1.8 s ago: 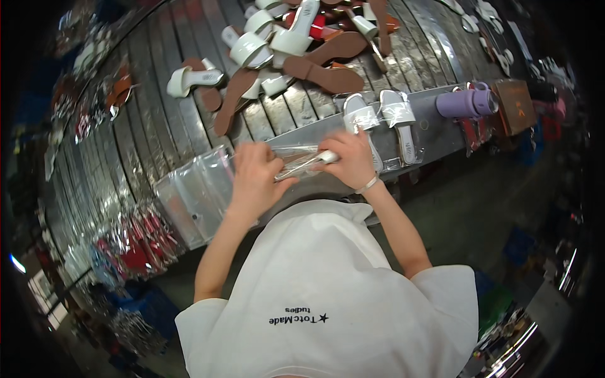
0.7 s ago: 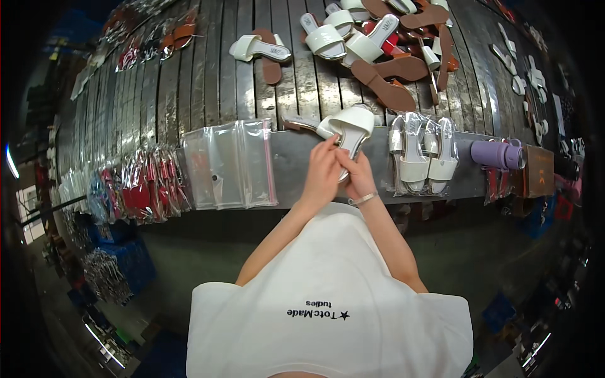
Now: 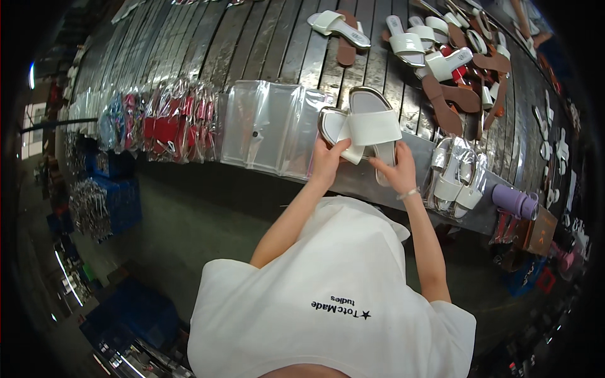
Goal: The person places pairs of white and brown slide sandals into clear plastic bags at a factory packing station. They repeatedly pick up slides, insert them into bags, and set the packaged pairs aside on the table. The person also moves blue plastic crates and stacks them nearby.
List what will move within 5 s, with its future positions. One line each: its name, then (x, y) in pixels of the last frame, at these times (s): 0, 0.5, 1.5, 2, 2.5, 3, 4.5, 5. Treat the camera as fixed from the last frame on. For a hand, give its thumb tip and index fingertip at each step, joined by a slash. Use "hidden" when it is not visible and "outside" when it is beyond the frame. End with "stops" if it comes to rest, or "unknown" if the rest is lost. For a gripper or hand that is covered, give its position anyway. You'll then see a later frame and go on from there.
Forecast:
white slide sandal: (376, 132) (359, 139) (403, 93) (394, 134) (473, 184) stops
white slide sandal: (344, 140) (342, 152) (363, 97) (358, 128) (450, 174) stops
clear plastic bag: (304, 132) (297, 133) (386, 112) (374, 144) (377, 138) (377, 134) (460, 180) (460, 180)
white slide sandal: (444, 64) (444, 64) (444, 64) (444, 64) (444, 64) (444, 64) (433, 104) (383, 141)
white slide sandal: (405, 43) (405, 43) (405, 43) (405, 43) (405, 43) (405, 43) (393, 82) (355, 154)
left hand: (348, 141)/(343, 129) (295, 121)/(294, 119) (364, 159)/(357, 146) (361, 168)/(359, 157) (338, 158)/(343, 167) (339, 158)/(351, 154) (431, 120)/(425, 97) (357, 151)/(341, 140)
right hand: (373, 162)/(384, 146) (360, 157)/(374, 146) (386, 121)/(392, 123) (376, 163)/(400, 143) (349, 188)/(353, 184) (404, 178)/(396, 168) (409, 168)/(421, 145) (379, 164)/(384, 164)

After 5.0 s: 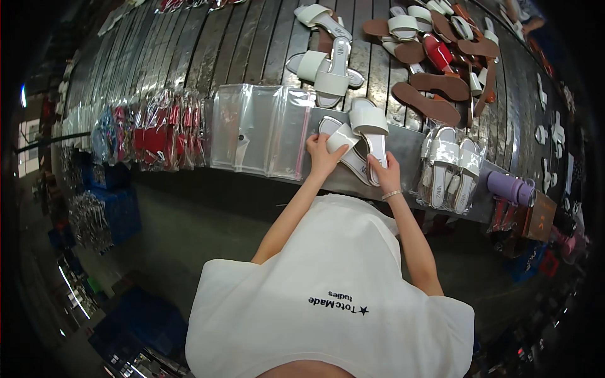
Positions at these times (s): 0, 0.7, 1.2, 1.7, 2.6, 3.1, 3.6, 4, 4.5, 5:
white slide sandal: (372, 135) (331, 134) (344, 87) (427, 102) (393, 136) (393, 136) (382, 153) (423, 157) (462, 185) (473, 182)
white slide sandal: (344, 149) (314, 153) (315, 102) (372, 93) (362, 119) (362, 119) (354, 132) (391, 146) (439, 175) (452, 174)
clear plastic bag: (288, 134) (290, 130) (332, 81) (400, 105) (371, 141) (375, 137) (366, 150) (411, 151) (449, 180) (461, 178)
white slide sandal: (335, 74) (335, 74) (335, 74) (335, 74) (335, 74) (335, 74) (335, 74) (335, 74) (339, 61) (380, 142)
white slide sandal: (315, 68) (315, 68) (315, 68) (315, 68) (315, 68) (315, 68) (315, 68) (315, 68) (312, 65) (399, 104)
left hand: (346, 147)/(330, 136) (270, 117)/(269, 115) (324, 138)/(328, 118) (376, 167)/(378, 141) (319, 161)/(325, 169) (324, 163)/(336, 157) (344, 140)/(334, 148) (398, 132)/(390, 83) (326, 66)/(325, 66) (368, 121)/(358, 100)
right hand: (369, 158)/(374, 159) (336, 160)/(348, 151) (346, 127)/(350, 125) (405, 125)/(403, 129) (325, 180)/(330, 176) (393, 208)/(392, 198) (378, 175)/(385, 171) (447, 171)/(450, 166) (477, 184)/(478, 189) (418, 152)/(391, 135)

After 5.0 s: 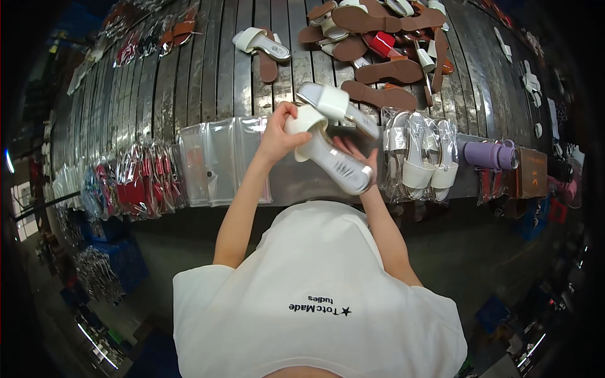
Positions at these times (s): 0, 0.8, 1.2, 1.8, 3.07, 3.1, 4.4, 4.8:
white slide sandal: (328, 151) (293, 138) (281, 158) (266, 117) (326, 122) (326, 122) (315, 150) (367, 155)
white slide sandal: (338, 108) (277, 158) (273, 177) (248, 137) (291, 124) (291, 124) (289, 140) (346, 158)
clear plastic bag: (253, 161) (241, 162) (245, 164) (251, 139) (309, 142) (309, 143) (301, 147) (355, 156)
left hand: (309, 135)/(295, 118) (252, 149)/(249, 144) (226, 157)/(226, 153) (302, 188)/(299, 173) (283, 173)/(292, 173) (283, 174)/(293, 175) (271, 160)/(272, 168) (340, 168)/(335, 151)
right hand: (379, 146)/(348, 137) (297, 167)/(305, 157) (290, 181)/(300, 164) (276, 143)/(284, 137) (300, 195)/(301, 193) (306, 194)/(307, 192) (325, 168)/(327, 172) (357, 163)/(366, 144)

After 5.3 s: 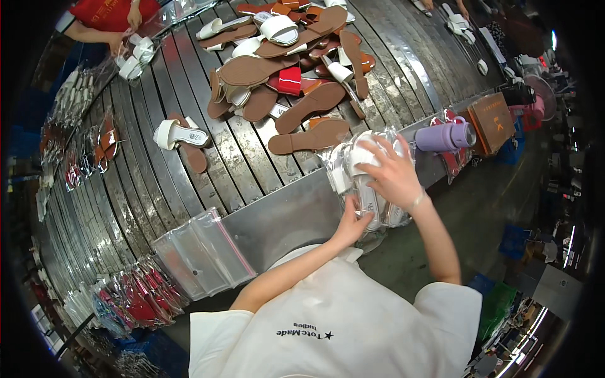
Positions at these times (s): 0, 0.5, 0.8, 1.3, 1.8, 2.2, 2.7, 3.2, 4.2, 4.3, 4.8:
white slide sandal: (395, 180) (397, 167) stops
white slide sandal: (367, 175) (366, 189) (361, 187) stops
white slide sandal: (181, 135) (181, 135) (176, 141) (181, 177) (210, 274) (223, 221) (253, 236) (229, 260) (251, 173) (263, 177) (265, 186)
white slide sandal: (193, 154) (193, 154) (177, 130) (165, 186) (186, 209) (206, 244) (255, 247) (237, 274) (219, 198) (223, 200) (240, 209)
clear plastic bag: hidden hidden hidden hidden hidden (210, 293) (223, 254) (211, 275) (231, 212) (238, 215) (258, 213)
left hand: (371, 215)/(359, 201) (298, 188)/(286, 177) (196, 138)/(185, 148) (218, 199)/(207, 172) (179, 251)/(179, 223) (218, 263)/(206, 241) (217, 250)/(213, 246) (214, 281)/(211, 277) (285, 272)/(269, 243) (274, 274)/(255, 239) (268, 238)/(266, 229)
right hand: (377, 182)/(372, 160) (393, 180)/(410, 159) (403, 166)/(412, 146) (252, 234)/(244, 192) (287, 308)/(238, 270) (254, 244)/(247, 244) (275, 242)/(278, 220) (246, 270)/(250, 253) (258, 215)/(265, 208) (262, 216)/(267, 212) (283, 215)/(281, 190)

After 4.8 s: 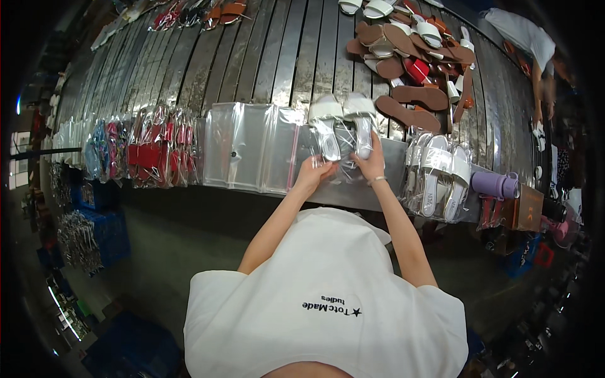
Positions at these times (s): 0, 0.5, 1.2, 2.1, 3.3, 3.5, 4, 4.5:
white slide sandal: (360, 123) (354, 119) (355, 143) (445, 186) (461, 181) stops
white slide sandal: (326, 126) (321, 120) (320, 137) (423, 170) (437, 179) stops
clear plastic bag: (342, 137) (335, 139) (335, 144) (432, 181) (448, 180) stops
white slide sandal: hidden hidden hidden hidden (429, 19) (424, 32) (331, 120) (327, 131)
white slide sandal: hidden hidden hidden hidden (387, 37) (362, 60) (309, 131) (355, 117)
left hand: (330, 165)/(331, 159) (303, 170)/(312, 175) (301, 154)/(302, 159) (398, 106)/(406, 93) outside (295, 32)/(348, 27) (297, 130)/(301, 121) (278, 150)/(276, 139)
right hand: (353, 158)/(368, 137) (344, 206)/(344, 200) (364, 164)/(368, 163) (464, 184)/(462, 192) (434, 67)/(441, 55) (416, 79)/(414, 78) (334, 148)/(339, 141) (358, 140)/(327, 148)

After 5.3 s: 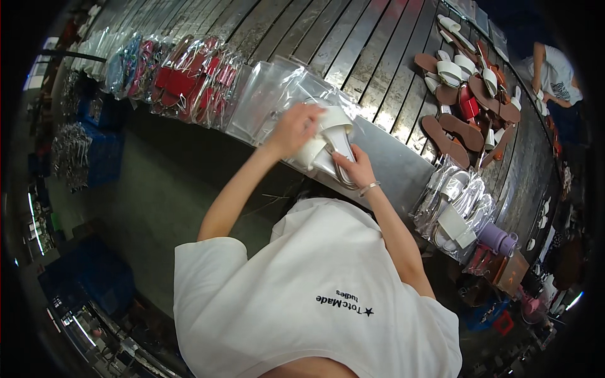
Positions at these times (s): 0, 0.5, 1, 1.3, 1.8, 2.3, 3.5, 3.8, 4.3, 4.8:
white slide sandal: (337, 140) (440, 104) (404, 150) (413, 142) (413, 142) (413, 142) (458, 227) (474, 225) stops
white slide sandal: (314, 154) (387, 93) (375, 131) (381, 119) (381, 119) (381, 119) (436, 211) (457, 208) stops
clear plastic bag: (312, 123) (398, 108) (382, 148) (386, 146) (385, 146) (383, 142) (444, 219) (464, 215) stops
white slide sandal: hidden hidden hidden hidden hidden hidden (444, 70) (468, 81) (420, 171) (406, 159)
white slide sandal: hidden hidden hidden hidden hidden hidden (441, 93) (459, 100) (420, 118) (357, 142)
left hand: (318, 128)/(324, 119) (366, 178)/(375, 170) (364, 166)/(360, 158) (340, 155)/(342, 164) (335, 152)/(337, 160) (335, 151)/(344, 148) (447, 77)/(445, 56) (471, 93)/(462, 77) (419, 116)/(422, 120) (372, 135)/(358, 117)
right hand: (335, 156)/(341, 151) (408, 122)/(409, 123) (375, 167)/(403, 154) (350, 170)/(352, 168) (339, 167)/(345, 165) (393, 211)/(394, 200) (454, 245)/(455, 258) (478, 229)/(490, 229) (394, 179)/(396, 164) (388, 168)/(388, 170)

